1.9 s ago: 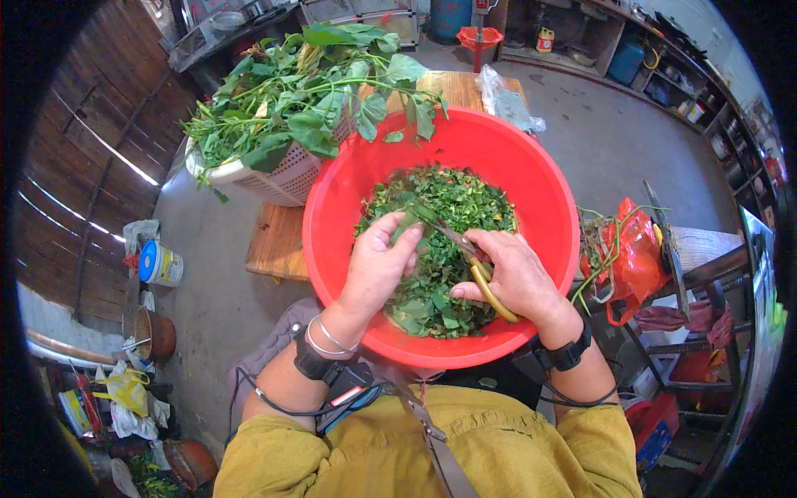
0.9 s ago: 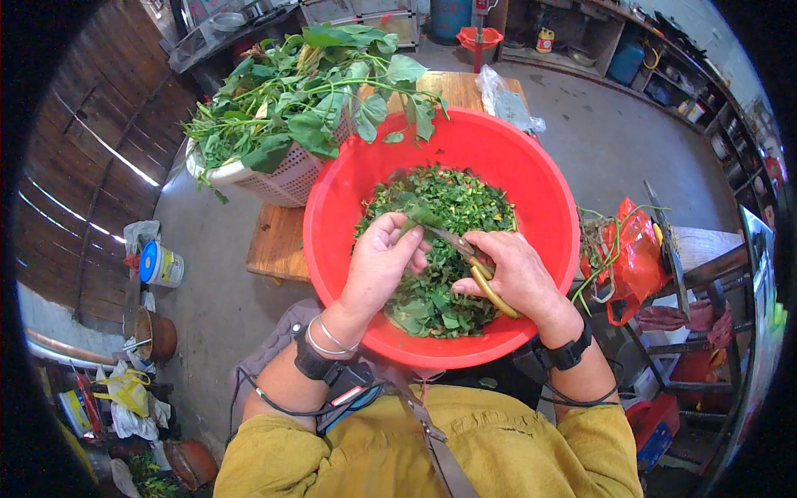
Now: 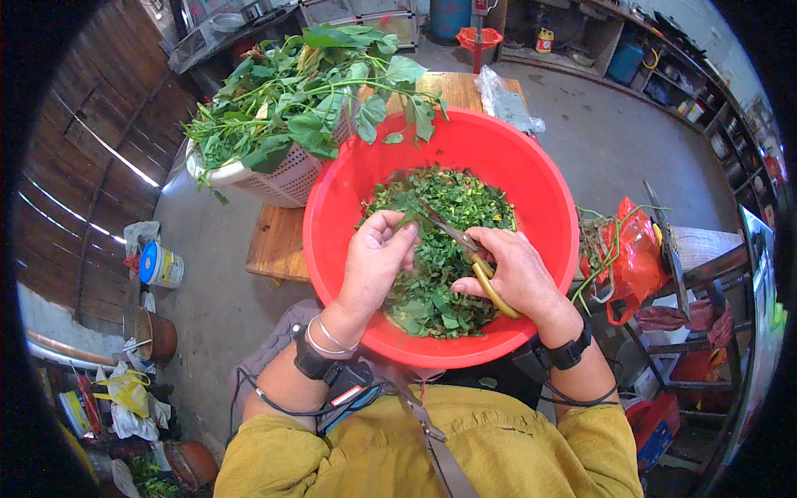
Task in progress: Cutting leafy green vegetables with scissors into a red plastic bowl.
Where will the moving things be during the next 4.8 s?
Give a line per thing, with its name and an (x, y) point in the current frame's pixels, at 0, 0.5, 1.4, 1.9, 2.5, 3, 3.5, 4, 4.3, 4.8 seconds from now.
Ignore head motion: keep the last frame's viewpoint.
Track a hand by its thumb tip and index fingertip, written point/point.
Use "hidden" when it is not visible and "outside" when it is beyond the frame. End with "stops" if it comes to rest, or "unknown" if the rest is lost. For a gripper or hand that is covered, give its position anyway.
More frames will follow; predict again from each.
brass-handled scissors: (478, 261) (476, 264) (473, 280) (465, 276) (469, 281) (469, 281) (469, 283) stops
small handful of green leaves: (410, 217) (424, 227) hidden hidden hidden hidden hidden hidden hidden hidden
long leafy vine: (361, 90) (361, 90) (336, 89) (330, 53) outside (327, 68) (285, 57) stops
small yellowish leaf: hidden hidden hidden hidden hidden hidden (261, 116) (230, 68) (303, 86) hidden
left hand: (412, 225)/(412, 223) (427, 233)/(422, 227) (282, 102)/(279, 97) (272, 77)/(267, 74) (262, 52)/(260, 50) (299, 122)/(306, 120) (247, 127)/(254, 123) (233, 94)/(231, 90) (289, 105)/(284, 78) (285, 97)/(281, 89)
right hand: (457, 287)/(472, 240) (456, 289)/(472, 252) (461, 295)/(475, 267) (459, 296)/(476, 272) (460, 298)/(475, 272) (462, 299)/(478, 275) (463, 303)/(474, 273) (465, 304)/(477, 276) (464, 305)/(478, 280) (461, 307)/(480, 283)

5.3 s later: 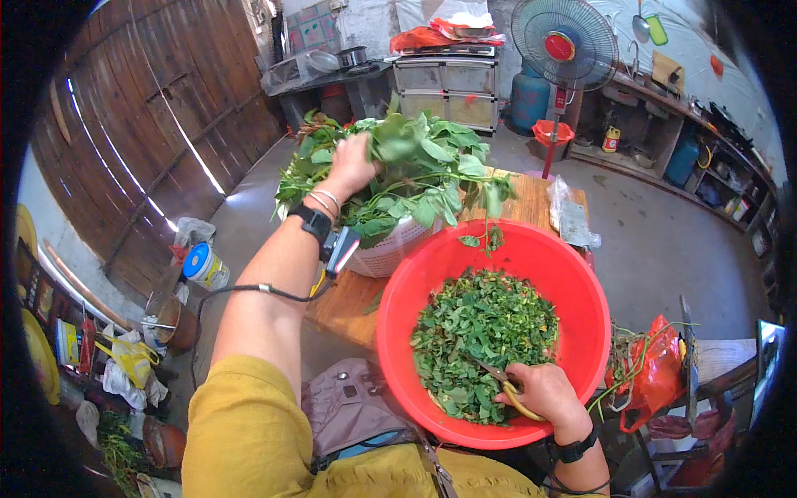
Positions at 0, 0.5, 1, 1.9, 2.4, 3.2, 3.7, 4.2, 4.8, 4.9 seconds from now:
thin leafy sprig: hidden hidden (336, 160) (342, 140) (398, 267) (451, 348) (501, 357) (484, 357) (462, 344) (470, 349)
left hand: (379, 163)/(367, 135) (362, 201)/(357, 162) (326, 171)/(329, 164) (344, 131)/(345, 136) (428, 224)/(436, 236) (482, 309)/(485, 320) (509, 352)/(509, 362) (498, 355)/(500, 350) (475, 315)/(487, 327) (484, 317)/(495, 328)
right hand: (496, 397)/(515, 380) (497, 398)/(516, 381) (497, 398)/(518, 380) (496, 398)/(517, 381) (497, 396)/(517, 381) (509, 387)/(512, 359) (532, 348)/(530, 343) (608, 340)/(601, 339) (639, 331)/(646, 317) (617, 328)/(622, 313)

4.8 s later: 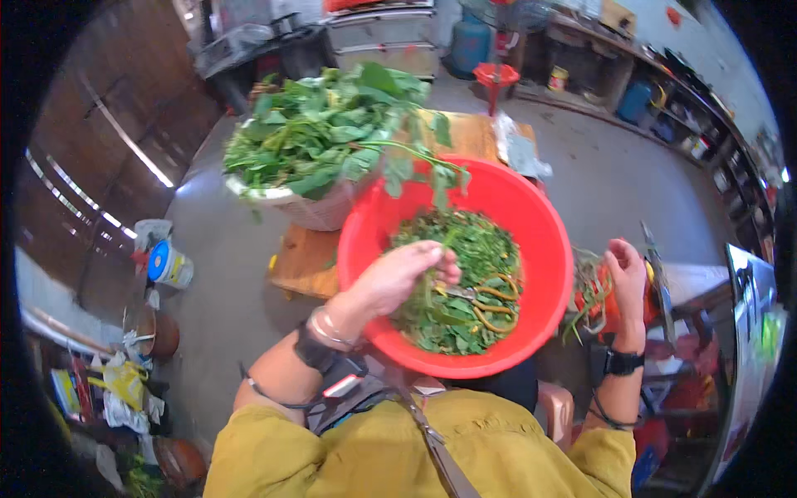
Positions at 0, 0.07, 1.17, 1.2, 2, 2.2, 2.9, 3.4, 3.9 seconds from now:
thin leafy sprig: (431, 280) (439, 284) (458, 240) (459, 241) (464, 245) (462, 246) hidden hidden hidden
bunch of leafy green stems: (280, 146) (280, 146) (304, 122) (307, 117) (324, 121) (304, 63) (445, 219) (455, 216) (445, 224)
left hand: (439, 250)/(453, 260) (447, 250)/(460, 261) (292, 125)/(292, 119) (290, 117)/(290, 110) (303, 128)/(300, 117) (279, 75)/(275, 62) (432, 264)/(455, 249) (427, 218)/(434, 202) (440, 243)/(429, 236)
right hand: (606, 256)/(612, 243) (583, 253)/(586, 238) (454, 200)/(438, 216) (453, 200)/(438, 216) (455, 203)/(441, 218) (452, 202)/(440, 217) (467, 192)/(440, 207) (453, 201)/(442, 201) (456, 199)/(446, 210)

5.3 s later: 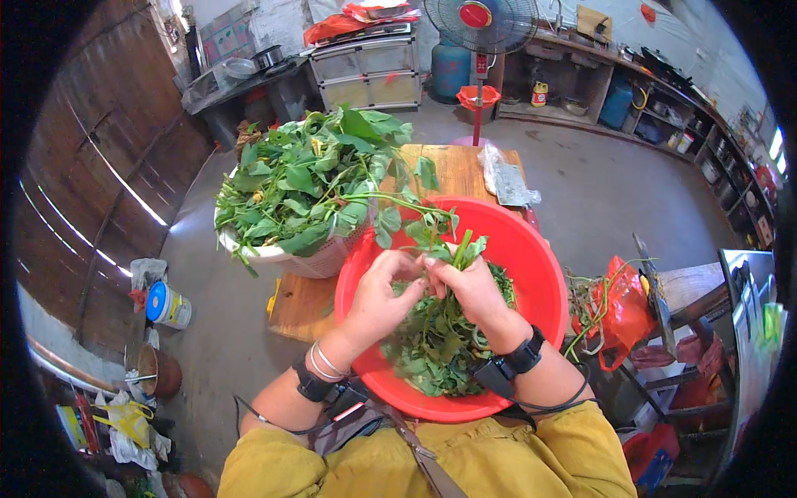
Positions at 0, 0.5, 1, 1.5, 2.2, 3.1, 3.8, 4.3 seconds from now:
bunch of leafy green stems: (451, 296) (447, 297) (403, 299) (443, 297) (451, 283) (440, 283) (447, 286) (439, 281)
left hand: (422, 286)/(416, 277) (442, 309)/(448, 291) (402, 297)/(409, 284) (453, 287)/(447, 267) (292, 196)/(283, 191) (379, 253)/(373, 210) (406, 282)/(401, 257) (400, 280)/(403, 274)
right hand: (429, 259)/(424, 263) (477, 238)/(472, 237) (595, 295)/(604, 293) (419, 265)/(409, 272) (437, 242)/(432, 251) (440, 239)/(417, 242) (437, 253)/(428, 250) (440, 243)/(428, 240)

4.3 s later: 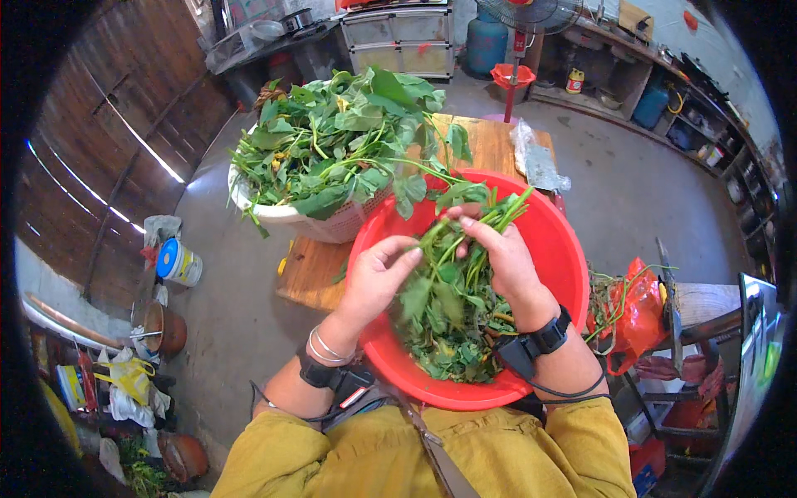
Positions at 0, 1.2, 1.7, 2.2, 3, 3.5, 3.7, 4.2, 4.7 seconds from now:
brass-handled scissors: (496, 321) (496, 321) (496, 321) (496, 321) (496, 321) (496, 321) (487, 326) (487, 328) (515, 309)
bunch of leafy green stems: (461, 259) (507, 239) (450, 265) (418, 260) (409, 280) (415, 281) (423, 286) (424, 279) (430, 281)
left hand: (420, 253)/(423, 247) (391, 272)/(384, 266) (445, 272)/(430, 221) (416, 241)/(423, 230) (428, 277)/(430, 258) (429, 281)/(433, 263) (438, 289)/(440, 279) (434, 280)/(445, 274) (437, 288)/(444, 284)
right hand: (466, 218)/(454, 213) (498, 208)/(491, 207) (428, 272)/(426, 225) (414, 292)/(426, 209) (479, 322)/(479, 315) (493, 305)/(495, 287) (508, 337)/(503, 307) (507, 339)/(497, 299) (503, 332)/(510, 296)

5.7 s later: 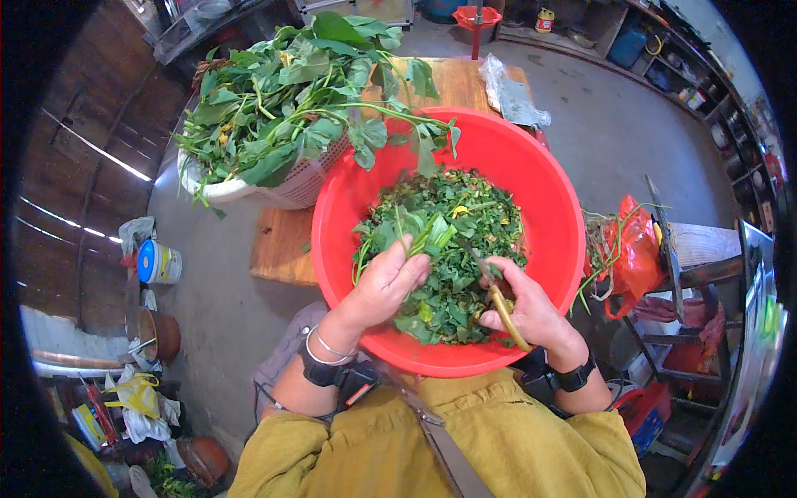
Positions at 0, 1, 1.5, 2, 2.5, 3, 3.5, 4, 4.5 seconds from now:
brass-handled scissors: (493, 290) (491, 287) (479, 297) (488, 294) (482, 296) (476, 297) (477, 300) (481, 298) (475, 302)
left hand: (421, 258)/(426, 259) (430, 264)/(429, 261) (435, 272)/(430, 271) (436, 274)/(429, 271) (440, 279)/(426, 270) (427, 261)/(430, 258) (437, 269)/(441, 267) (433, 261)/(431, 243) (438, 275)/(447, 252)
right hand: (476, 322)/(485, 262) (477, 318)/(486, 266) (470, 333)/(475, 270) (474, 327)/(482, 270) (470, 327)/(480, 270) (466, 336)/(478, 266) (467, 332)/(476, 272) (468, 326)/(481, 266) (465, 333)/(476, 266)

